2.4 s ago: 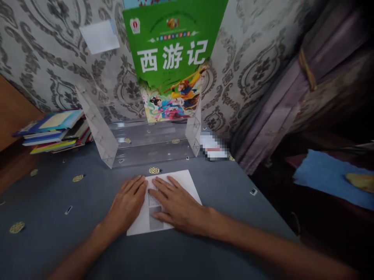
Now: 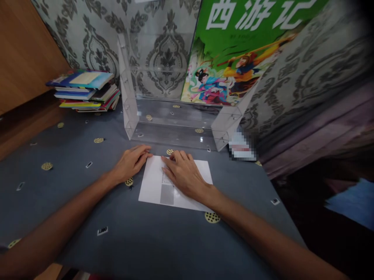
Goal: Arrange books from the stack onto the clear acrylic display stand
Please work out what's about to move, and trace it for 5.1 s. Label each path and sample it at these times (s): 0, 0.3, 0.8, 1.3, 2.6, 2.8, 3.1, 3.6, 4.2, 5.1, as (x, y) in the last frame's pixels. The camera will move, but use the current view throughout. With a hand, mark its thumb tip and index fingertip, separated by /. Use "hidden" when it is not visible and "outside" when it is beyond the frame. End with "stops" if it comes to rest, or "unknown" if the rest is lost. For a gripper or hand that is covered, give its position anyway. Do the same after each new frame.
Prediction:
left hand: (148, 154)/(153, 150) (148, 154)/(153, 152) (162, 164)/(167, 160) (197, 166)/(213, 163) (209, 222)/(230, 226) (213, 223)/(229, 223) (205, 204)/(214, 196) (151, 165)/(156, 157) (158, 172)/(161, 167) (164, 206)/(195, 197)
right hand: (163, 167)/(162, 158) (192, 172)/(189, 162) (209, 170)/(202, 163) (214, 168)/(204, 163) (204, 181)/(206, 165) (205, 184)/(205, 162) (206, 182)/(204, 162) (206, 182)/(204, 161) (202, 178)/(198, 161) (203, 178)/(199, 163)

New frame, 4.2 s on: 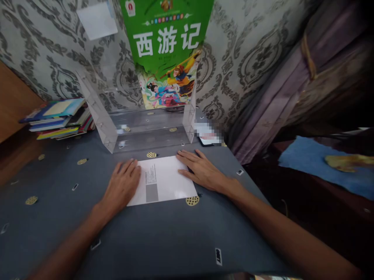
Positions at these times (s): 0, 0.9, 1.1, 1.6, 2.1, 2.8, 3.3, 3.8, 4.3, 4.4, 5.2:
white Vatti manual booklet: (162, 180) (160, 179) (160, 180) (160, 180) (163, 185) (167, 174) (160, 173) (178, 185) (170, 192) (170, 192) (171, 187)
left hand: (139, 175)/(143, 171) (149, 204)/(174, 188) (151, 206)/(177, 188) (155, 203)/(172, 190) (154, 208)/(173, 194) (164, 202)/(173, 181) (135, 164)/(155, 155) (158, 172)/(159, 166) (152, 178)/(157, 172) (150, 179)/(155, 171) (151, 178)/(155, 168)
right hand: (179, 170)/(174, 156) (180, 170)/(175, 159) (180, 169)/(175, 160) (182, 164)/(177, 161) (182, 167)/(177, 162) (186, 157)/(182, 158) (171, 223)/(157, 212) (155, 234)/(145, 224) (164, 193)/(158, 192) (166, 189)/(159, 184) (178, 165)/(173, 162)

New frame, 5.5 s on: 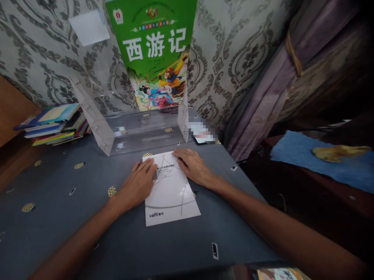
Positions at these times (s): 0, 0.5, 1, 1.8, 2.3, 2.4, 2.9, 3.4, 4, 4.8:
white Vatti manual booklet: (168, 186) (167, 185) (166, 182) (166, 184) (164, 186) (164, 188) (162, 181) (163, 168) (160, 153) (152, 53)
left hand: (149, 178)/(157, 167) (166, 176)/(183, 173) (181, 216)/(197, 213) (171, 204)/(181, 194) (155, 189)/(154, 172) (154, 183)/(151, 165) (150, 172)/(150, 164) (138, 157)/(142, 144) (140, 153)/(143, 140) (120, 73)/(117, 65)
right hand: (179, 159)/(171, 155) (182, 158)/(172, 153) (178, 163)/(173, 154) (191, 215)/(184, 181) (174, 206)/(167, 181) (168, 207)/(161, 182) (162, 200)/(156, 177) (178, 152)/(173, 152) (180, 144)/(178, 147) (193, 36)/(182, 51)

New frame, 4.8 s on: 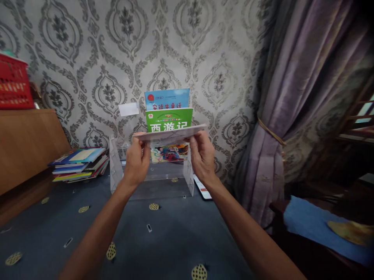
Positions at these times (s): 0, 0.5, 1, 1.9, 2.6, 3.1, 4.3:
left hand: (149, 143)/(148, 139) (154, 140)/(154, 137) (156, 139)/(158, 140) (155, 143)/(155, 148) (154, 145)/(155, 148) (154, 145)/(156, 149) (153, 144)/(153, 147)

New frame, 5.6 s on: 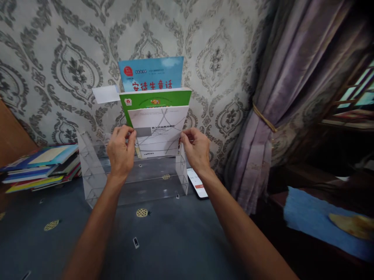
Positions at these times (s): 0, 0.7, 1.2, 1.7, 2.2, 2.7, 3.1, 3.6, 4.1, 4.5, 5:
blue book with cream panel: (48, 156) (48, 156) (48, 156) (48, 156) (48, 156) (48, 156) (48, 156) (43, 156) (37, 164) (35, 166) (26, 181)
left hand: (133, 132)/(135, 135) (133, 131)/(133, 135) (137, 136)/(138, 139) (138, 137)/(139, 141) (139, 138)/(138, 142) (108, 158)/(110, 159) (53, 168)/(54, 164) (55, 166)/(61, 161) (34, 184)/(39, 174) (39, 179)/(47, 167) (28, 208)/(38, 190)
right hand: (182, 134)/(180, 138) (183, 133)/(180, 134) (184, 133)/(179, 129) (184, 132)/(179, 130) (184, 132)/(180, 131) (186, 130)/(187, 137) (155, 162)/(164, 179) (142, 238)/(152, 251) stops

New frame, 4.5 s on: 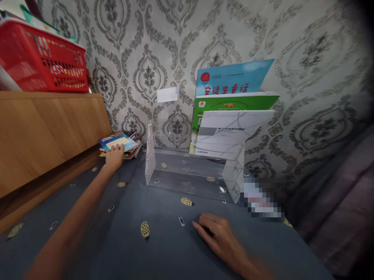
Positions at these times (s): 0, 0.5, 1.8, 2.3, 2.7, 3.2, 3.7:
blue book with cream panel: (118, 143) (114, 152) (114, 186) (114, 189) (113, 194) (115, 211) hidden
left hand: (119, 152)/(123, 145) (113, 169)/(118, 159) (119, 180)/(120, 177) (113, 174)/(112, 172) (115, 178)/(114, 175) (118, 187)/(116, 183) unknown
right hand: (195, 220)/(201, 236) (194, 220)/(200, 236) (194, 221)/(201, 236) (193, 221)/(201, 236) (193, 222)/(201, 236) (196, 228)/(201, 238) (221, 228)/(222, 238)

